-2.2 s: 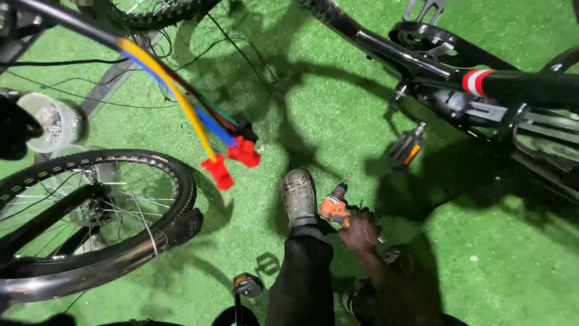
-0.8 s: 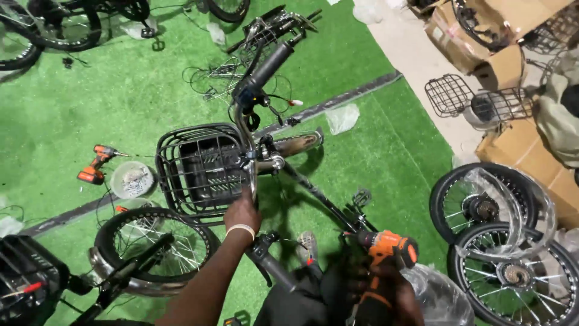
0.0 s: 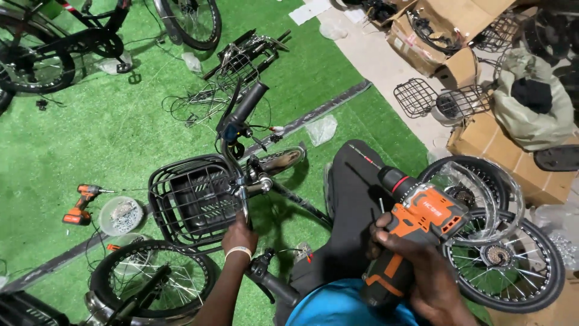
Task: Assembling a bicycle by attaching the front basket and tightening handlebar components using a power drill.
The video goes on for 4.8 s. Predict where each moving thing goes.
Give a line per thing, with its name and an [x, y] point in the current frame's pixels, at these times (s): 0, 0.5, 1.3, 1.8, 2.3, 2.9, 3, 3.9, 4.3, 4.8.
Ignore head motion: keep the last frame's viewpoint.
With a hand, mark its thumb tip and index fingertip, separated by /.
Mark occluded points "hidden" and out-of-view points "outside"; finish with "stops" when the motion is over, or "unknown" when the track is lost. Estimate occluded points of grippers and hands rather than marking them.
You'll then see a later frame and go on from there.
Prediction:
orange and grey cordless drill: [414, 222] [431, 131] [428, 112] [379, 95] [375, 89] [365, 139] [363, 138] [380, 149] [389, 158] [378, 142]
folding hex key set: [380, 206] [416, 95] [415, 77] [373, 84] [340, 106] [338, 148] [338, 148] [348, 149] [333, 138] [333, 138]
left hand: [250, 238]/[241, 214] [252, 235]/[250, 220] [272, 217]/[257, 225] [360, 109]/[359, 105] [339, 131]/[336, 129] [344, 165]/[332, 163] [342, 169]/[340, 161] [271, 168]/[271, 165] [226, 171]/[235, 184] [239, 171]/[240, 182]
right hand: [383, 237]/[382, 225] [404, 144]/[402, 138] [406, 129]/[404, 122] [364, 119]/[359, 117] [358, 115]/[359, 108] [344, 157]/[348, 154] [343, 155]/[346, 154] [362, 163]/[360, 152] [373, 158]/[371, 156] [368, 147]/[367, 150]

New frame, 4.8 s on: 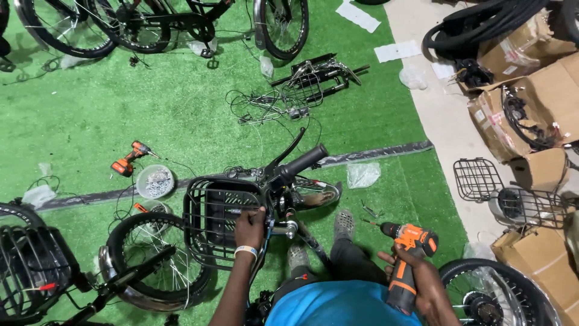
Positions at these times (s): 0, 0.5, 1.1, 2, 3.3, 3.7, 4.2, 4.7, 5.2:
orange and grey cordless drill: [409, 246] [422, 239] [384, 242] [385, 243] [378, 243] [389, 245] [383, 244] [355, 239] [346, 228]
left hand: [262, 209]/[259, 217] [259, 221]/[257, 213] [259, 216]/[256, 210] [268, 225]/[257, 221] [278, 219]/[254, 206] [277, 219]/[263, 208] [257, 206]/[261, 177] [252, 191]/[257, 191] [258, 198]/[245, 193]
right hand: [395, 247]/[394, 247] [398, 246]/[387, 229] [366, 254]/[362, 245] [367, 252]/[362, 248] [361, 254]/[357, 253] [370, 253]/[365, 252] [366, 253]/[361, 250] [342, 254]/[344, 257] [332, 237]/[328, 241]

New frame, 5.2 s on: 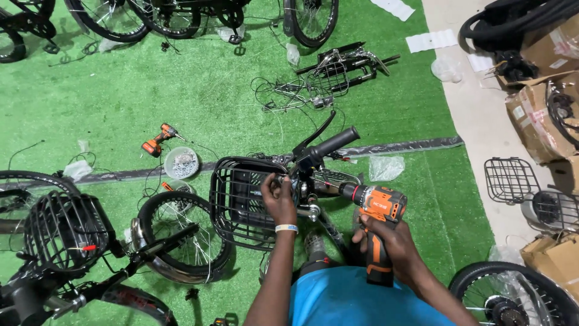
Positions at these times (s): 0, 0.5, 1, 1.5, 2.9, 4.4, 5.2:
orange and grey cordless drill: [378, 210] [374, 214] [374, 212] [365, 215] [360, 213] [354, 218] [357, 208]
left hand: [288, 178]/[274, 173] [297, 188]/[279, 179] [295, 168]/[282, 149] [284, 178]/[285, 166] [282, 174]/[288, 171] [284, 170]/[292, 172] [280, 166]/[281, 170]
right hand: [363, 218]/[358, 222] [360, 221]/[356, 227] [362, 217]/[353, 223] [355, 218]/[351, 221] [340, 223]/[342, 222] [333, 228]/[333, 229] [342, 222]/[343, 221]

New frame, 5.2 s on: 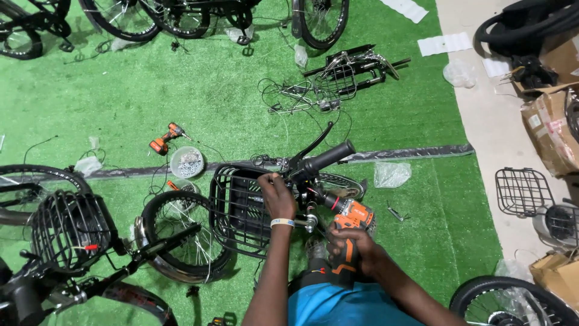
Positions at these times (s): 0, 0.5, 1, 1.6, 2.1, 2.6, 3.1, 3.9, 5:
orange and grey cordless drill: [349, 220] [358, 193] [369, 185] [372, 180] [375, 187] [365, 176] [375, 183] [378, 186] [376, 182]
black bicycle with front basket: [308, 222] [313, 211] [305, 190] [294, 177] [291, 169] stops
left hand: [274, 175]/[275, 178] [285, 180]/[276, 172] [283, 171]/[280, 156] [279, 162]/[278, 152] [276, 154]/[279, 150] [276, 157]/[276, 153] [276, 156]/[280, 152] [276, 157]/[282, 153] [270, 159]/[281, 156]
right hand: [334, 234]/[335, 233] [345, 206]/[350, 209] [364, 201]/[359, 200] [374, 207]/[368, 207] [377, 208]/[373, 216] [373, 217]/[373, 222] [375, 209]/[373, 211] [378, 207]/[372, 213] [377, 215]/[381, 211]

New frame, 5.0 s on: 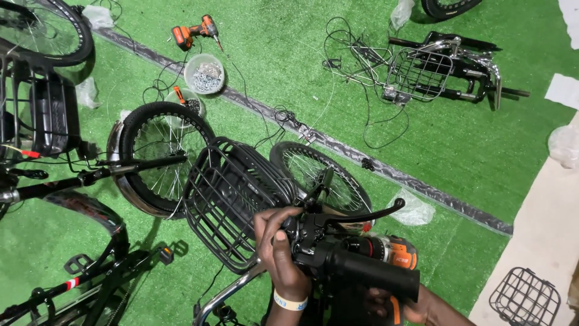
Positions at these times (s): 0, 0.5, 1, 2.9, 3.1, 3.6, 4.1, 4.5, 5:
orange and grey cordless drill: [394, 255] [397, 255] [396, 254] outside outside outside outside outside outside
black bicycle with front basket: [306, 259] [307, 263] [310, 262] [290, 293] [293, 292] [299, 296] [294, 295] [285, 299] [290, 296]
left hand: [277, 235]/[299, 213] [277, 237]/[299, 213] [280, 238]/[298, 213] [276, 228]/[280, 215] [279, 228]/[281, 213] [275, 227]/[275, 209] [270, 226]/[277, 223] [271, 234]/[274, 215] [276, 222]/[280, 227]
right hand: [372, 294]/[379, 293] [374, 292]/[374, 288] [373, 292]/[369, 282] outside outside outside outside outside outside

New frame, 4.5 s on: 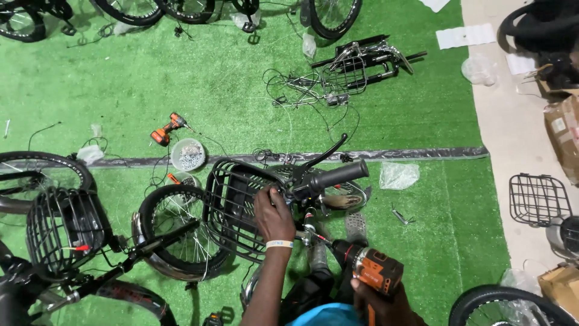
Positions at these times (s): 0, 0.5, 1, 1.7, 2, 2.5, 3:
orange and grey cordless drill: [375, 272] [393, 273] [376, 241] [364, 235] [356, 235] [356, 225] [357, 221]
black bicycle with front basket: [306, 235] [309, 234] [327, 227] [308, 234] [273, 240] [257, 238] [252, 236]
left hand: [272, 190]/[273, 187] [273, 184]/[280, 192] [291, 185]/[292, 195] [280, 178]/[278, 182] [244, 189]/[243, 189] [216, 189]/[216, 187] [204, 191]/[205, 186]
right hand: [356, 283]/[359, 276] [377, 276]/[364, 276] [364, 250]/[357, 251] [352, 241]/[346, 245] [348, 240]/[337, 244] [348, 231]/[338, 236] [350, 228]/[340, 235]

